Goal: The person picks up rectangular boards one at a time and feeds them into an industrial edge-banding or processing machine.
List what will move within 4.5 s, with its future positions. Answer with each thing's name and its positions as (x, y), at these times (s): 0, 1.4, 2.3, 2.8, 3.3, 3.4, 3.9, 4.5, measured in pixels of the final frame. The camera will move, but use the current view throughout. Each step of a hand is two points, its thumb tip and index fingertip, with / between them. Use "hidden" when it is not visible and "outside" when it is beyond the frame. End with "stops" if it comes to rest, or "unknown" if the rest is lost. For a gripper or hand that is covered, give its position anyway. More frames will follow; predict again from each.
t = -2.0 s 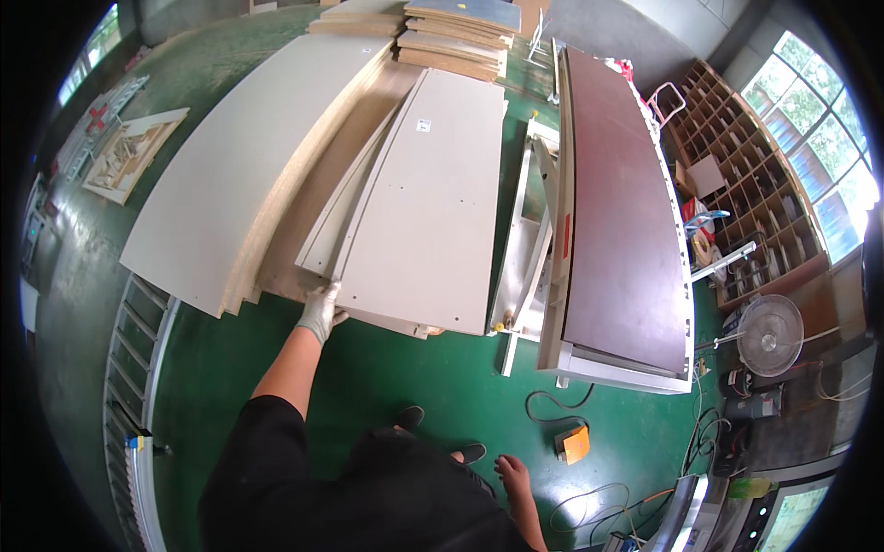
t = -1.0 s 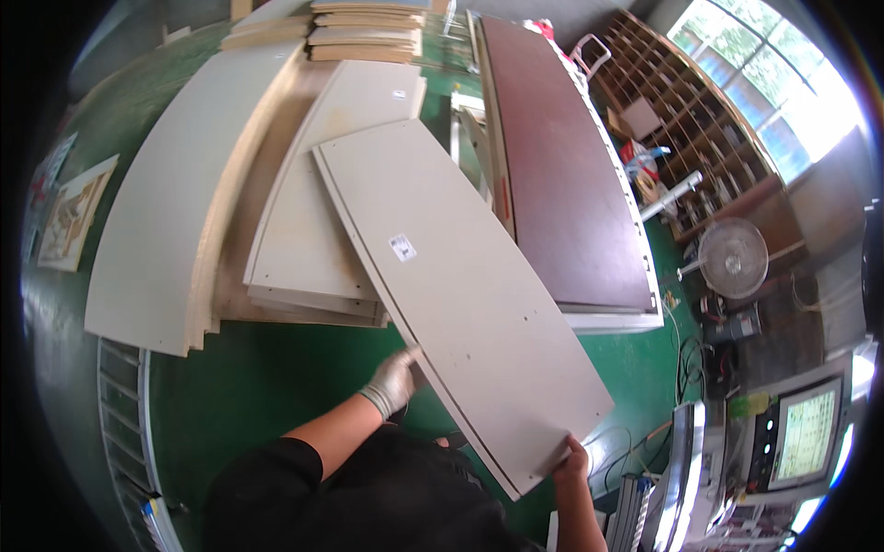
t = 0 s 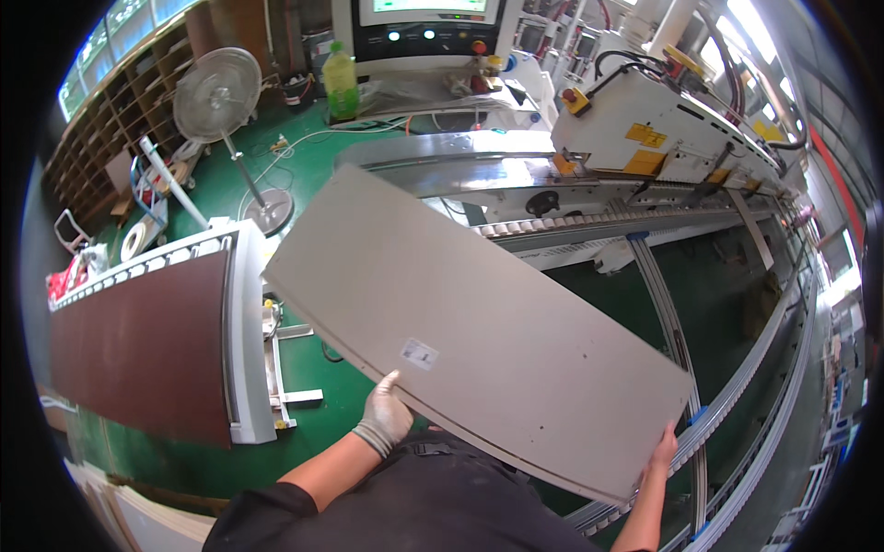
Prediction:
grey grooved board with label: (481, 339) (508, 301) (598, 298) (756, 249) stops
grey board with brown streak: (159, 527) (159, 527) (159, 527) (159, 527) (159, 527) (159, 527) outside outside
left hand: (397, 372)/(418, 369) (427, 224)/(422, 243) (518, 203)/(526, 217) (526, 243)/(519, 236) (290, 431)/(277, 430) (254, 508)/(244, 509) outside outside
right hand: (672, 422)/(658, 418) (614, 509)/(602, 505) (661, 458)/(644, 474) (588, 287)/(601, 275) (506, 297)/(505, 301) (513, 324)/(510, 329) (282, 500)/(283, 492) (265, 483)/(263, 474)

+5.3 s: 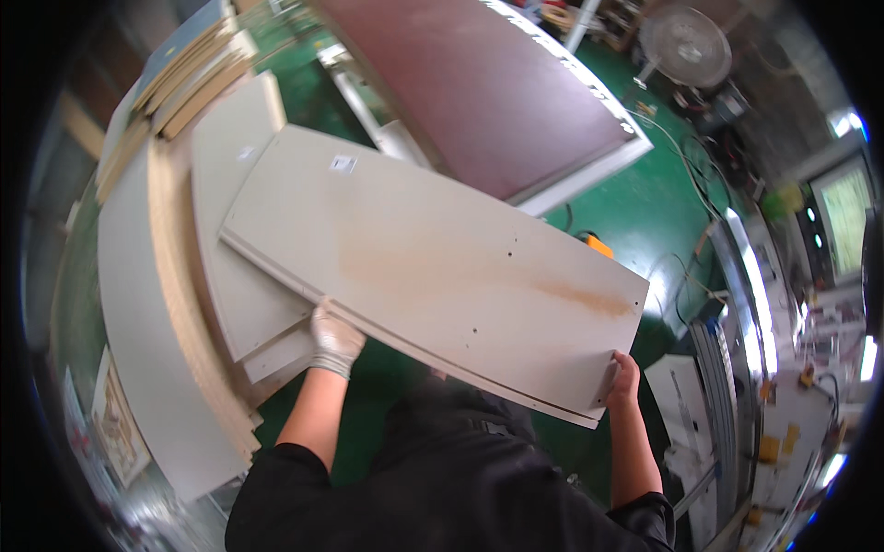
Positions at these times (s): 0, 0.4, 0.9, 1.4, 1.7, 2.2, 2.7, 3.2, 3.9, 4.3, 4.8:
grey board with brown streak: (435, 269) (620, 345) (693, 421) (695, 404) (632, 409) (709, 382) (716, 407) (693, 452) (760, 519) stops
grey grooved board with central label: (238, 269) (238, 269) (238, 269) (238, 269) (238, 269) (238, 269) (238, 269) (238, 269) (238, 269) (238, 269) (246, 222)
left hand: (328, 295)/(355, 284) (509, 309)/(528, 313) (668, 374)/(662, 387) (679, 361)/(672, 372) (686, 346)/(678, 334) (731, 287)/(725, 288) (742, 319)/(738, 320) (750, 356)/(747, 359) (607, 232)/(600, 228) (376, 196)/(370, 187) (248, 304)/(218, 312)
right hand: (618, 351)/(610, 351) (656, 469)/(646, 469) outside (519, 551)/(515, 539) (512, 551)/(499, 541) outside/(493, 550) outside outside (659, 417)/(652, 420) (588, 435)/(586, 438) (476, 262)/(475, 257)

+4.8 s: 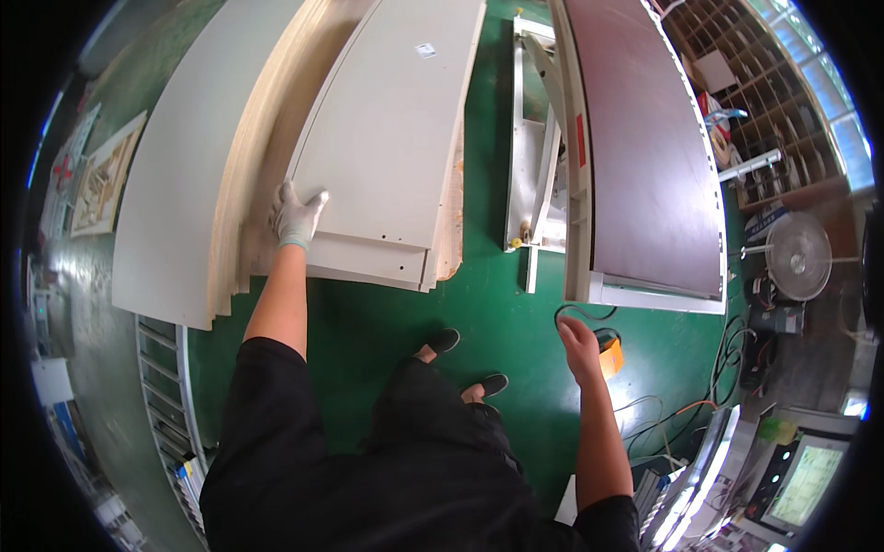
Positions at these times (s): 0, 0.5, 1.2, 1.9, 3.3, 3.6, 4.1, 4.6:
grey grooved board with central label: (387, 124) (400, 145) (478, 179) (581, 329) (590, 514) (639, 526) (624, 543) outside
left hand: (324, 198)/(286, 181) (338, 252)/(337, 243) (443, 319)/(459, 324) (481, 269)/(504, 270) (663, 468)/(656, 464) (667, 475)/(653, 471) (659, 497)/(647, 495) (636, 526)/(626, 523)
right hand: (561, 326)/(560, 320) (482, 251)/(496, 234) (525, 319)/(515, 311) (610, 490)/(603, 480) outside/(439, 543) outside outside outside

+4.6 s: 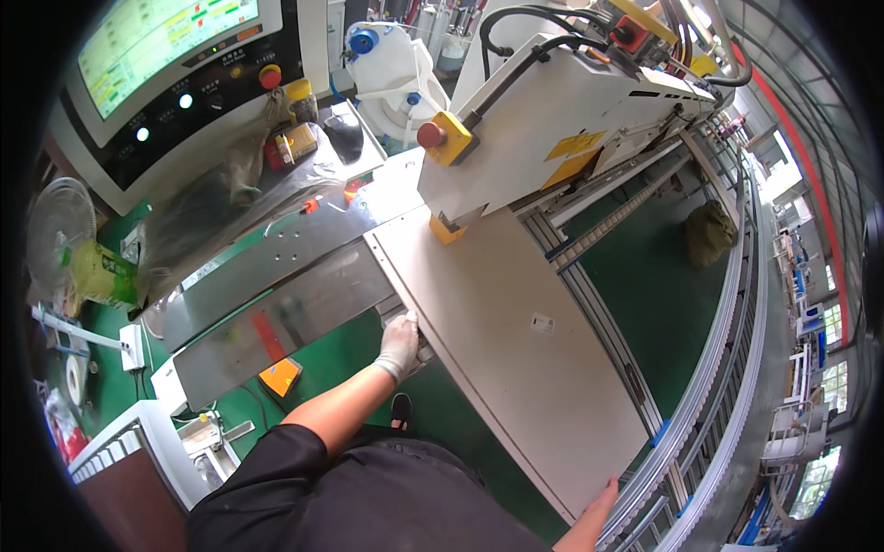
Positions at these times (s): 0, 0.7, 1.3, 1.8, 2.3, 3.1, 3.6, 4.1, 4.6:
grey grooved board with central label: (511, 352) (703, 194) stops
left hand: (413, 312)/(417, 324) (279, 446)/(264, 437) outside outside outside outside outside outside/(330, 551) (355, 499)/(369, 492)
right hand: (618, 474)/(609, 470) (391, 370)/(388, 354) (335, 429)/(335, 413) outside outside outside (409, 508)/(402, 499) (587, 512)/(574, 503) outside/(561, 549)

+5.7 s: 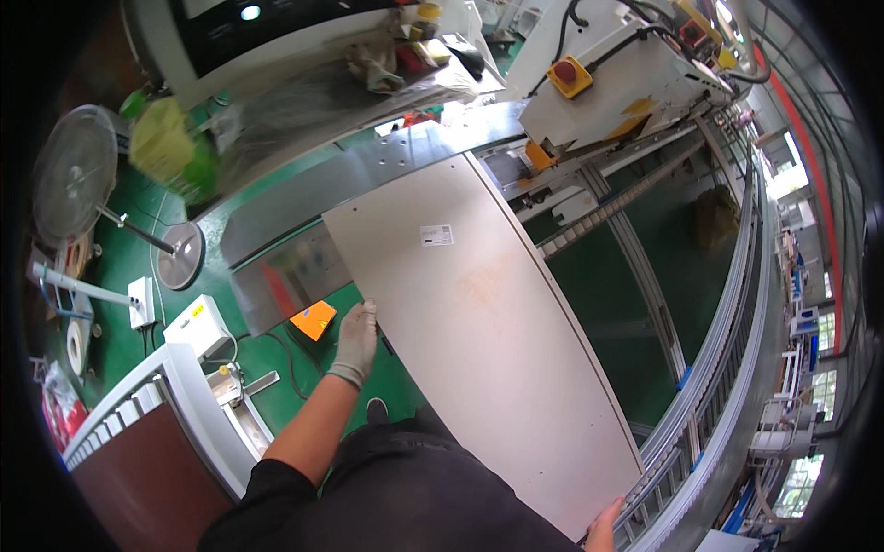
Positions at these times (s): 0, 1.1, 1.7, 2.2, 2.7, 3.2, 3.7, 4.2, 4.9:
grey board with orange smudge: (483, 338) (605, 275) (709, 272) stops
left hand: (367, 301)/(369, 319) (502, 227)/(500, 240) (508, 286)/(496, 263) outside outside outside outside outside outside
right hand: (623, 494)/(608, 488) (668, 422)/(664, 428) (550, 348)/(553, 331) (540, 327)/(538, 334) (435, 463)/(441, 455) outside outside outside (431, 470)/(433, 465)

